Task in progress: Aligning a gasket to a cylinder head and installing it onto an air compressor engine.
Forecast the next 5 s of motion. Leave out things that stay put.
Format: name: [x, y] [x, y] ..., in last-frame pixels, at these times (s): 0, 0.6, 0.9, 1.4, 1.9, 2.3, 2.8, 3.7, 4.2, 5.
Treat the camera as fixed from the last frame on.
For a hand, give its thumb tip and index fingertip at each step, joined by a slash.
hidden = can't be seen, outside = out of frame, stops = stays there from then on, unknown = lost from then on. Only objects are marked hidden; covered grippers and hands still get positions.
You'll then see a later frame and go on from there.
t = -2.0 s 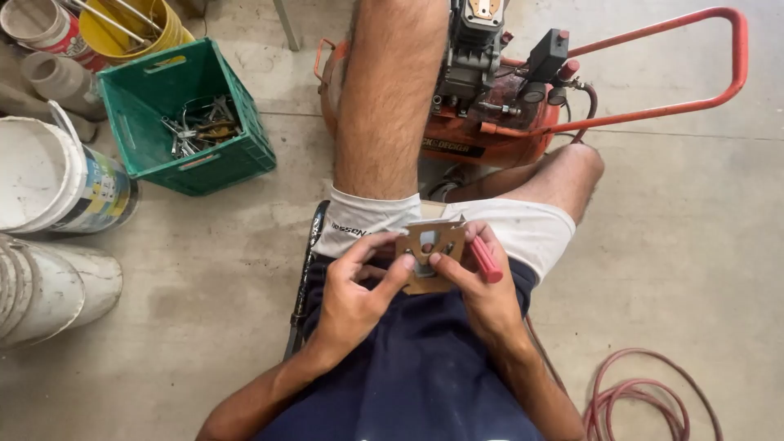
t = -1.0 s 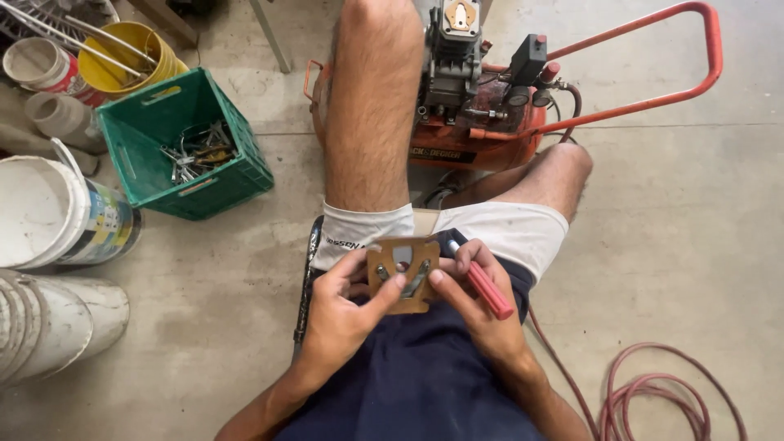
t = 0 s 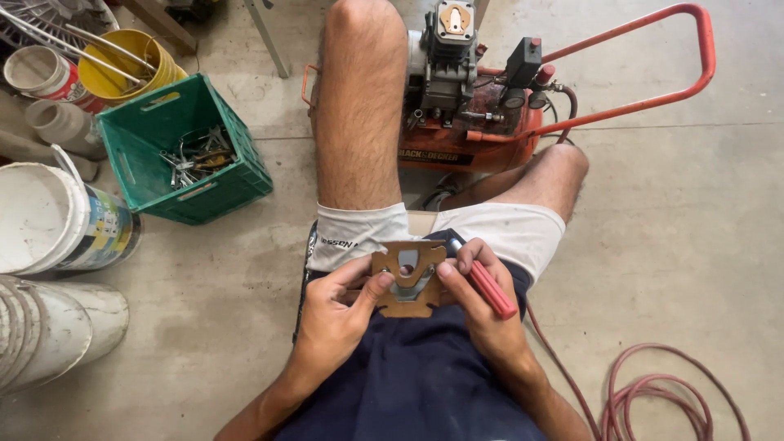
brown paper gasket: [408, 279] [411, 275] [404, 280] [407, 279] [407, 274] [410, 281] [406, 284] [406, 289] [398, 297] [391, 302]
gray metal valve plate: [408, 272] [411, 268] [404, 272] [405, 270] [407, 267] [409, 273] [405, 277] [406, 282] [398, 289] [388, 295]
red-handled craft knife: [485, 282] [488, 285] [483, 294] [484, 294] [483, 291] [487, 289] [480, 286] [480, 285] [476, 300] [471, 305]
left hand: [391, 283]/[392, 265] [382, 282]/[390, 253] [380, 286]/[386, 264] [381, 284]/[384, 254] [392, 301]/[383, 241] [376, 278]/[382, 237] [376, 291]/[379, 263] [375, 296]/[382, 272] [382, 280]/[387, 271] [378, 265]/[409, 267]
right hand: [444, 270]/[460, 273] [444, 269]/[467, 276] [438, 278]/[464, 284] [440, 275]/[464, 283] [444, 272]/[464, 280] [446, 270]/[466, 280] [439, 272]/[460, 281] [437, 273]/[461, 280] [432, 287]/[458, 294] [427, 298]/[453, 299]

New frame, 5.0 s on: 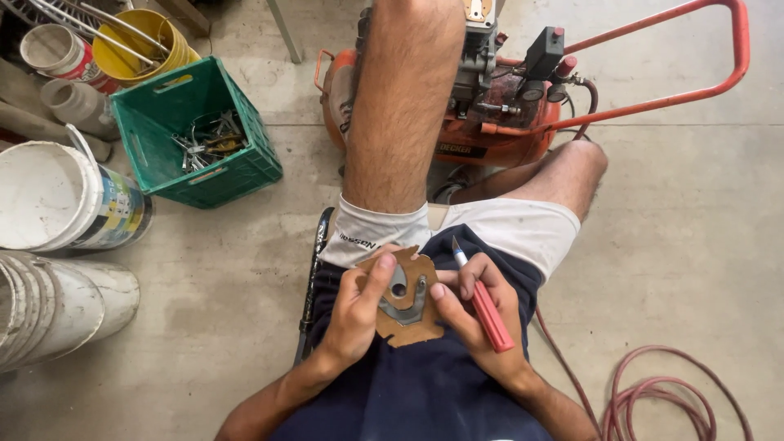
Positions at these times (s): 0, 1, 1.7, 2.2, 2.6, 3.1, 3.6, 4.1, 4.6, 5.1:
brown paper gasket: [402, 299] [406, 308] [387, 288] [408, 279] [432, 282] [420, 280] [378, 267] [379, 290] [389, 285] [395, 307]
gray metal valve plate: [399, 292] [406, 307] [381, 282] [401, 274] [422, 283] [410, 280] [367, 268] [372, 288] [389, 285] [387, 302]
red-handled craft knife: [484, 305] [482, 314] [470, 310] [494, 294] [515, 295] [510, 300] [498, 320] [564, 327] [516, 318] [509, 360]
left hand: [390, 261]/[422, 264] [406, 288]/[427, 283] [363, 251]/[380, 281] [369, 255]/[389, 275] [400, 271]/[401, 277] [382, 270]/[385, 288] [321, 251]/[366, 214] [328, 255]/[388, 240] [386, 257]/[398, 256] [406, 297]/[395, 278]
right hand: [438, 296]/[465, 298] [434, 304]/[465, 306] [420, 319]/[449, 301] [449, 288]/[472, 283] [473, 272]/[498, 278] [461, 285]/[493, 284] [466, 278]/[478, 278] [593, 321]/[575, 270] [469, 292]/[482, 270] [445, 333]/[458, 311]

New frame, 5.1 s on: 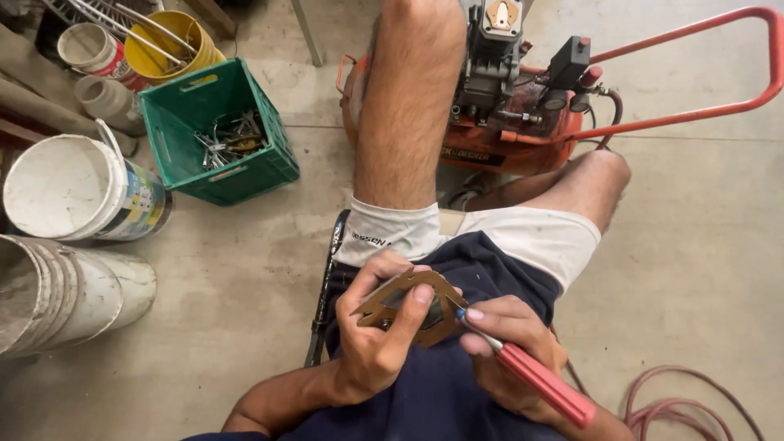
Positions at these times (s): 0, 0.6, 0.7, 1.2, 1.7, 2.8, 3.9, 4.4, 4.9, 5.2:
brown paper gasket: [413, 307] [413, 315] [413, 315] [412, 316] [406, 316] [395, 306] stops
gray metal valve plate: [405, 301] [399, 307] [400, 307] [398, 309] [396, 311] [395, 305] [403, 307] [397, 313] [391, 312] [386, 304]
red-handled craft knife: [527, 367] [511, 377] [510, 377] [505, 376] [500, 379] [477, 377] [500, 391] [492, 382] [488, 379] [487, 372]
left hand: [425, 297]/[414, 278] [429, 308]/[420, 291] [428, 308]/[420, 289] [425, 309]/[416, 289] [421, 309]/[412, 292] [404, 290]/[402, 278] [396, 295]/[394, 281] [408, 304]/[401, 292] [412, 306]/[400, 295] [411, 297]/[405, 286]
right hand: [461, 336]/[475, 315] [445, 342]/[462, 326] [443, 342]/[460, 325] [440, 341]/[455, 327] [445, 333]/[455, 327] [425, 330]/[434, 324] [449, 349]/[459, 341] [433, 339]/[443, 331] [430, 339]/[439, 330] [431, 329]/[436, 315]

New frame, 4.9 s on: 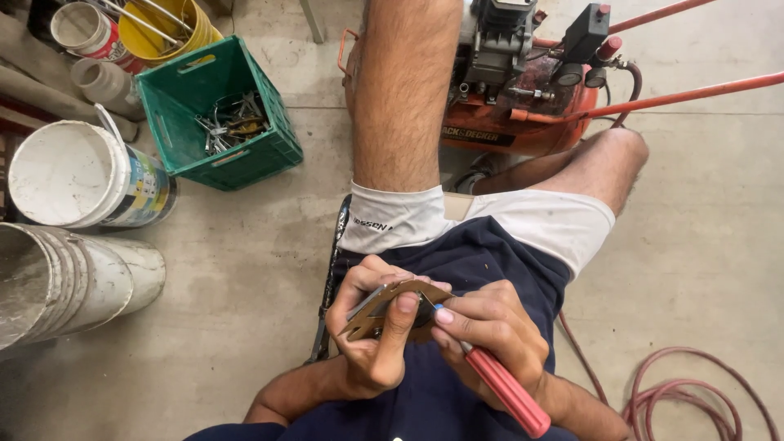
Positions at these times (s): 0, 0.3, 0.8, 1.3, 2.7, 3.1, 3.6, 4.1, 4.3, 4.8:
brown paper gasket: [397, 309] [393, 304] [389, 296] [386, 293] [402, 282] [410, 237] [431, 252] [425, 278] [428, 276] [434, 285]
gray metal valve plate: [391, 305] [386, 297] [388, 294] [388, 292] [412, 274] [410, 246] [383, 250] [381, 242] stops
red-handled craft knife: [492, 372] [491, 366] [481, 366] [478, 366] [511, 326] [481, 257] [506, 265] [526, 294] stops
left hand: [413, 299]/[401, 287] [412, 290]/[405, 278] [397, 283]/[396, 273] [392, 280]/[390, 265] [399, 261]/[404, 251] [417, 228]/[406, 217] [390, 257]/[384, 210] [451, 273]/[441, 260] [453, 273]/[445, 266] [446, 284]/[442, 255]
right hand: [433, 331]/[441, 323] [433, 321]/[438, 308] [426, 322]/[434, 316] [424, 322]/[432, 317] [451, 307]/[479, 290] [438, 239]/[451, 229] [454, 250]/[468, 241] [460, 277]/[487, 257] [462, 272]/[485, 259] [469, 282]/[501, 267]

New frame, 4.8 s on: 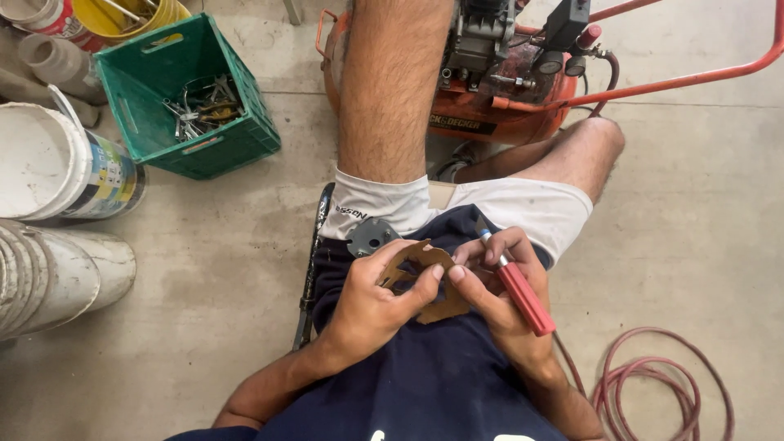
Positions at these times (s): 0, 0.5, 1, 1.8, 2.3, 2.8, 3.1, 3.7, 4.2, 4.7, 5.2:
brown paper gasket: [424, 281] [413, 272] [415, 271] [442, 270] [425, 283] [421, 290] [425, 295] [427, 281] [439, 271] [425, 266] [420, 269]
red-handled craft knife: [517, 287] [511, 294] [504, 303] [531, 271] [524, 280] [525, 285] [524, 286] [518, 289] [528, 276] [522, 279] [520, 278]
left hand: [436, 280]/[432, 251] [433, 280]/[428, 254] [434, 285]/[429, 258] [348, 240]/[391, 232] [437, 273]/[430, 270] [437, 289]/[430, 286] [435, 284]/[432, 284] [436, 280]/[440, 266] [424, 256]/[432, 243] [427, 280]/[430, 282] [429, 277]/[422, 270]
right hand: [459, 277]/[492, 262] [451, 283]/[484, 266] [445, 291]/[479, 277] [477, 262]/[499, 246] [454, 267]/[492, 252] [448, 273]/[485, 261] [453, 273]/[488, 260] [458, 280]/[488, 263] [472, 271]/[491, 254] [454, 268]/[487, 248] [452, 270]/[477, 248]

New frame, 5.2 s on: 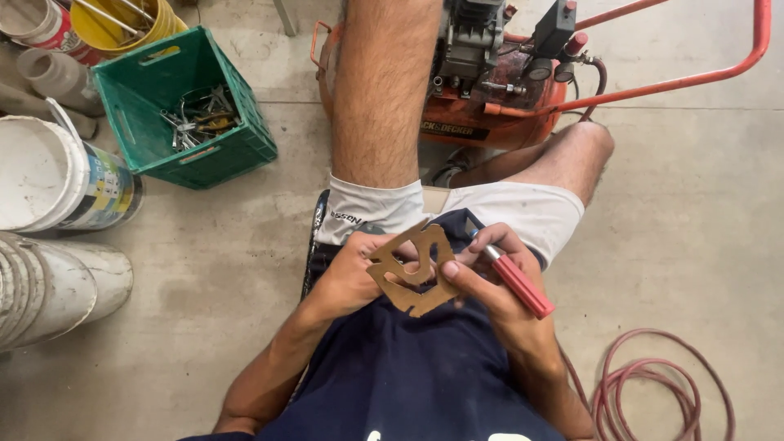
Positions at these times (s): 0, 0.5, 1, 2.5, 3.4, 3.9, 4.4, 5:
brown paper gasket: [414, 269] [501, 232] [523, 208] [460, 265] [448, 262] [481, 239] [467, 371] [462, 242]
red-handled craft knife: [513, 277] [559, 263] [577, 264] [523, 265] [530, 280] [536, 286] [549, 363] [568, 325]
left hand: [423, 277]/[416, 270] [358, 207]/[366, 202] [381, 240]/[370, 200] [456, 257]/[459, 231] [397, 227]/[434, 245] [456, 281]/[448, 265] [454, 320]/[449, 317] [431, 272]/[432, 254]
right hand: [446, 269]/[470, 247] [513, 227]/[529, 224] [543, 220]/[559, 220] [477, 252]/[493, 242] [475, 256]/[500, 250] [479, 259]/[522, 250] [529, 373]/[538, 362] [565, 297]/[567, 268]

